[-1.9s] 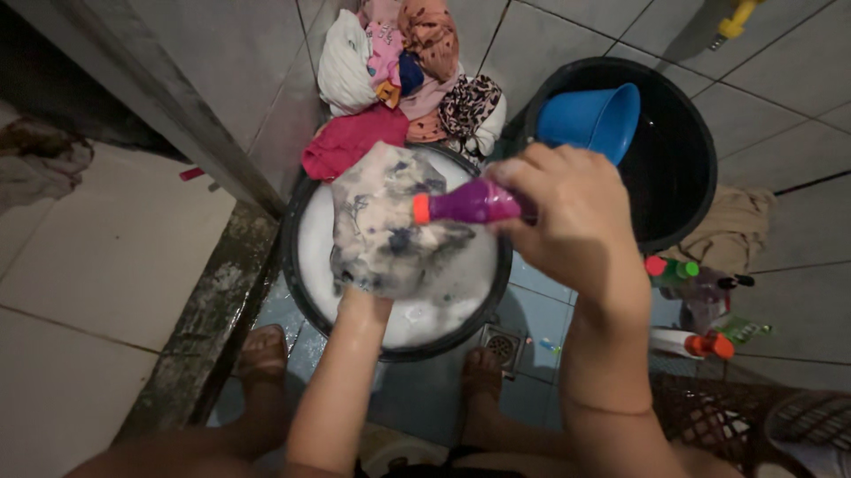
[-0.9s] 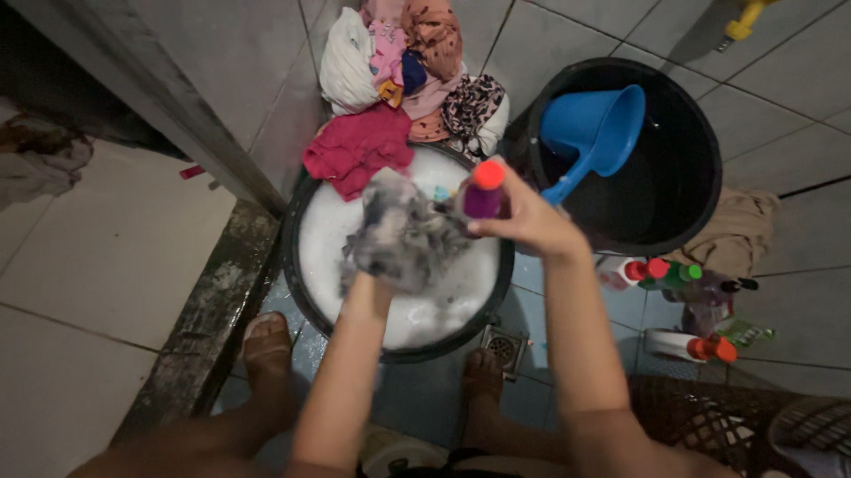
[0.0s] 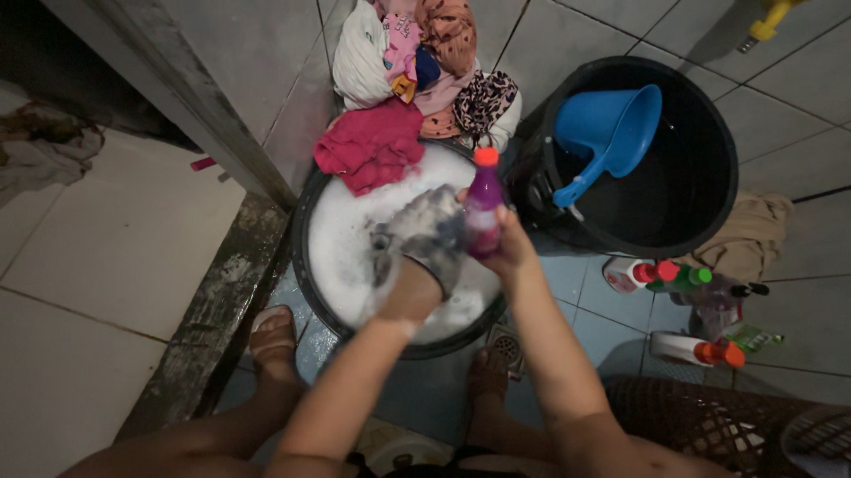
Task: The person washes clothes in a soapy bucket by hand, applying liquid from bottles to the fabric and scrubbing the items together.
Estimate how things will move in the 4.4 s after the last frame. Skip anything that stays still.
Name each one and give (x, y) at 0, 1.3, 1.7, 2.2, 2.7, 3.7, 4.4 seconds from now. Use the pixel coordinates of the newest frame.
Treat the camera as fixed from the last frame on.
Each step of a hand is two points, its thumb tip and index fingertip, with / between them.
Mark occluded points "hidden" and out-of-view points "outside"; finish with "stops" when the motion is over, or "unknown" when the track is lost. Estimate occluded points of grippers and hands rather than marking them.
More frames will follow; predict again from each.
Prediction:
purple bottle with orange cap: (484, 206) (537, 196) (526, 224) (495, 245) (479, 242) (484, 226) (496, 217)
white and grey garment with blue print: (423, 236) (434, 223) (435, 217) (430, 220) (420, 232) (423, 237) (431, 231)
left hand: (462, 233)/(461, 206) (403, 215)/(426, 196) (426, 229)/(453, 210) (453, 223)/(474, 212) (438, 241)/(434, 235) (426, 227)/(428, 214) (390, 214)/(420, 197)
right hand: (503, 212)/(463, 197) (527, 217)/(519, 183) (512, 264)/(481, 224) (487, 279)/(463, 228) (462, 270)/(447, 227) (467, 261)/(457, 217) (466, 247)/(460, 228)

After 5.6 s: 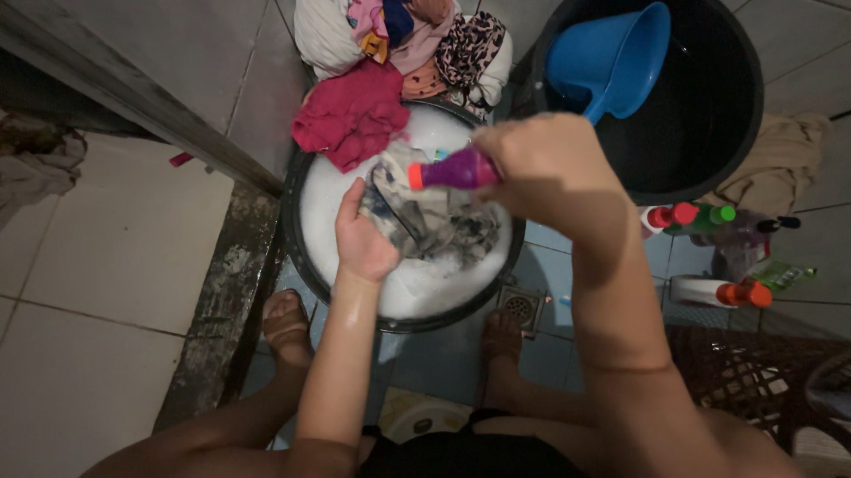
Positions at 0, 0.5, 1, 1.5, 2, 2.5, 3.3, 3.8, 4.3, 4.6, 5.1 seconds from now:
purple bottle with orange cap: (461, 171) (459, 170) (468, 186) (366, 280) stops
white and grey garment with blue print: (423, 210) (422, 209) (414, 202) (418, 217) (432, 206) (436, 198) (436, 223) (477, 175) (436, 215) (422, 228) (400, 218)
left hand: (360, 182)/(402, 161) (360, 179)/(399, 158) (398, 193)/(397, 162) (421, 203)/(427, 200) (423, 186)/(420, 185) (397, 195)/(422, 196) (432, 203)/(451, 194) (411, 226)/(408, 227) (384, 162)/(434, 174) (415, 185)/(457, 186) (346, 160)/(383, 140)
right hand: (469, 201)/(486, 166) (465, 201)/(478, 161) (466, 214)/(457, 194) (437, 247)/(405, 158) (464, 168)/(434, 171) (462, 110)/(456, 106) (401, 215)/(408, 206) (560, 80)/(546, 94) (465, 214)/(445, 194) (399, 177)/(417, 178) (440, 249)/(422, 204)

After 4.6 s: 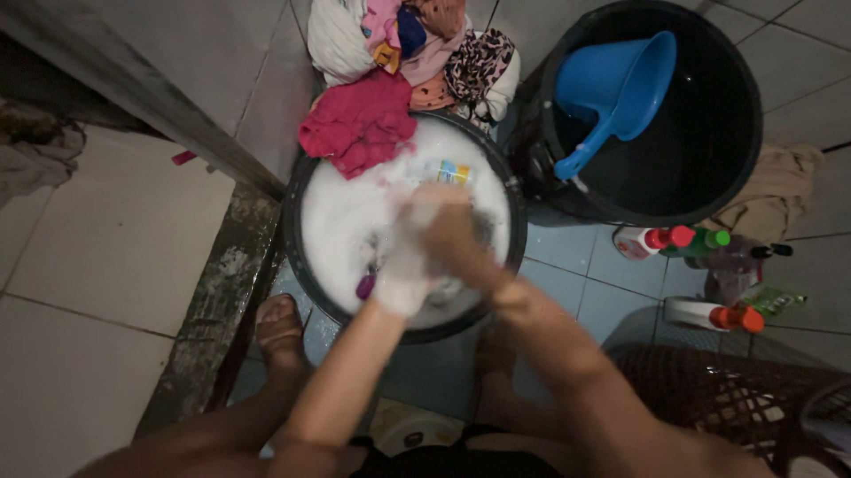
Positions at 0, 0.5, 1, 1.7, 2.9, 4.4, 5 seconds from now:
white and grey garment with blue print: (428, 242) (408, 232) (433, 240) (434, 235) (425, 199) (428, 182) (449, 190)
left hand: (424, 199)/(464, 202) (358, 174)/(395, 155) (426, 204)/(459, 192) (400, 211)/(437, 189) (407, 149)/(424, 132) (359, 117)/(405, 124) (420, 153)/(470, 155)
right hand: (407, 191)/(425, 192) (445, 264)/(430, 218) (391, 257)/(385, 245) (466, 246)/(449, 187) (454, 203)/(439, 176) (489, 184)/(478, 169) (483, 84)/(492, 110)

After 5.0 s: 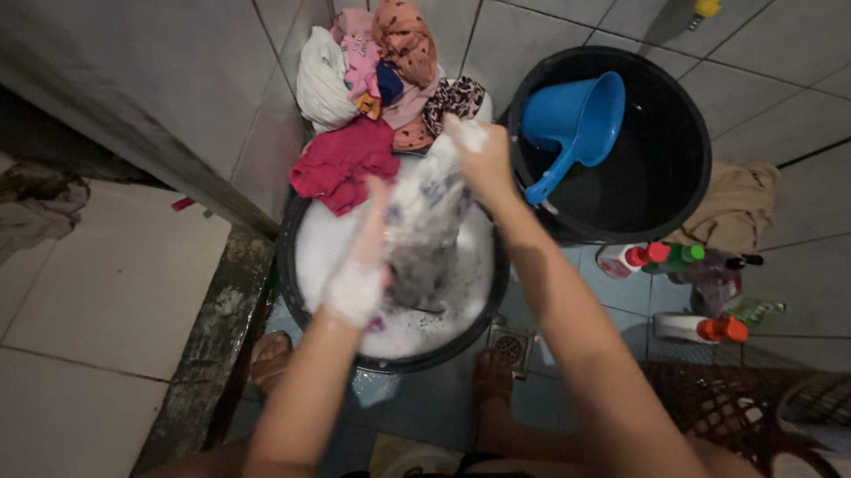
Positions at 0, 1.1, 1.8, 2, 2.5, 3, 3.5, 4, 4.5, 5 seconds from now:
white and grey garment with blue print: (425, 219) (413, 227) (414, 223) (394, 223) (412, 195) (419, 222) (432, 183) (403, 190) (398, 229) (426, 223)
left hand: (394, 187)/(438, 186) (399, 170)/(432, 166) (421, 235)/(426, 213) (328, 163)/(352, 155) (369, 150)/(398, 150) (383, 195)/(403, 192) (343, 133)/(365, 127) (374, 149)/(402, 137) (430, 196)/(436, 190) (379, 174)/(394, 157)
right hand: (451, 125)/(462, 147) (376, 241)/(377, 216) (444, 201)/(421, 173) (448, 258)/(432, 233) (449, 147)/(423, 138) (487, 109)/(484, 133) (531, 117)/(540, 94) (434, 231)/(452, 208) (388, 209)/(399, 202) (466, 152)/(444, 152)

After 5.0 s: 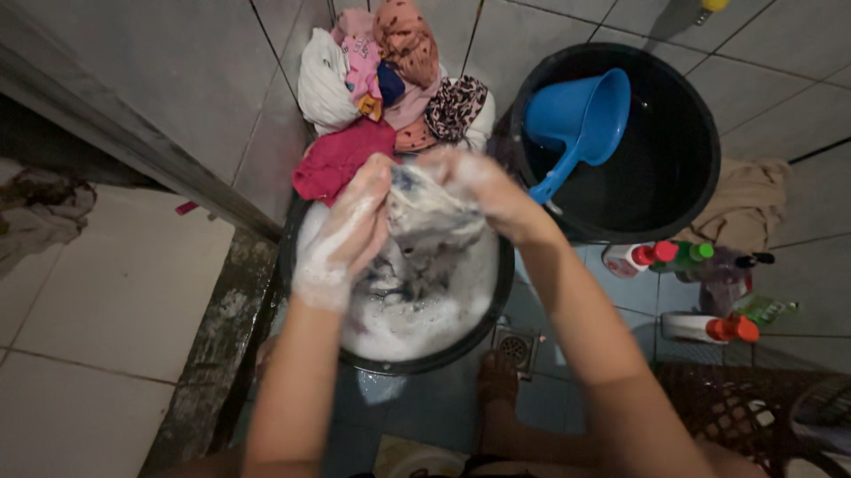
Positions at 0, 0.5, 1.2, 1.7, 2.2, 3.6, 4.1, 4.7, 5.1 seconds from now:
white and grey garment with blue print: (425, 226) (416, 244) (423, 221) (419, 219) (419, 227) (392, 240) (421, 222) (429, 219) (407, 220)
left hand: (378, 176)/(393, 159) (437, 174)/(446, 182) (360, 173)/(387, 176) (366, 192)/(374, 171) (414, 187)/(431, 173) (387, 185)/(408, 180) (404, 198)/(434, 195) (378, 169)/(434, 176) (351, 179)/(367, 167)
right hand: (465, 154)/(443, 153) (393, 226)/(412, 225) (451, 199)/(445, 211) (447, 199)/(431, 196) (419, 191)/(434, 194) (377, 258)/(375, 229) (420, 186)/(427, 181) (476, 141)/(451, 141) (450, 229)/(441, 233)

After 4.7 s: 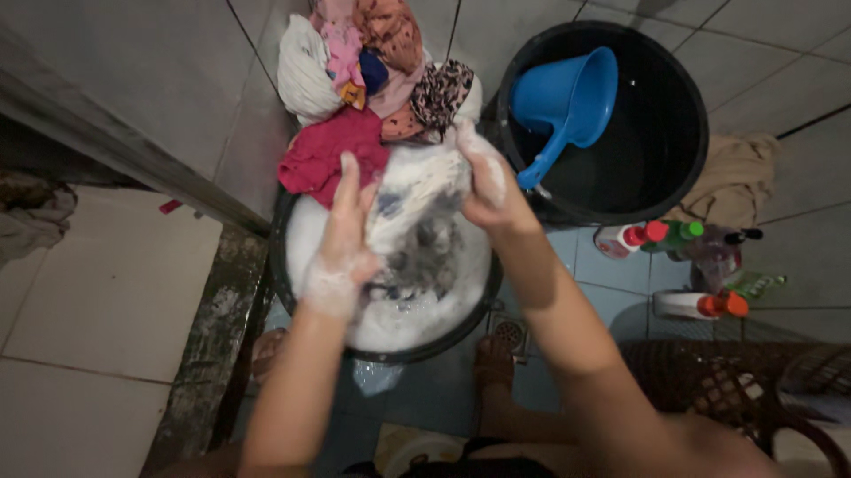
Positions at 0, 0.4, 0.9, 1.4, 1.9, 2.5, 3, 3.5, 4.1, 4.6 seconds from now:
white and grey garment with blue print: (418, 212) (395, 214) (396, 229) (392, 239) (400, 210) (398, 241) (418, 220) (411, 211) (416, 224) (413, 226)
left hand: (364, 163)/(421, 168) (337, 174)/(353, 162) (407, 199)/(429, 189) (385, 187)/(416, 179) (327, 174)/(350, 153) (408, 201)/(425, 190) (345, 187)/(361, 170) (354, 171)/(363, 178) (366, 191)/(376, 196) (395, 193)/(394, 180)
right hand: (462, 132)/(436, 133) (439, 221)/(430, 226) (384, 171)/(396, 159) (364, 201)/(369, 197) (443, 158)/(436, 163) (367, 225)/(386, 227) (461, 126)/(443, 154) (448, 221)/(438, 211) (442, 122)/(442, 149) (434, 170)/(431, 191)

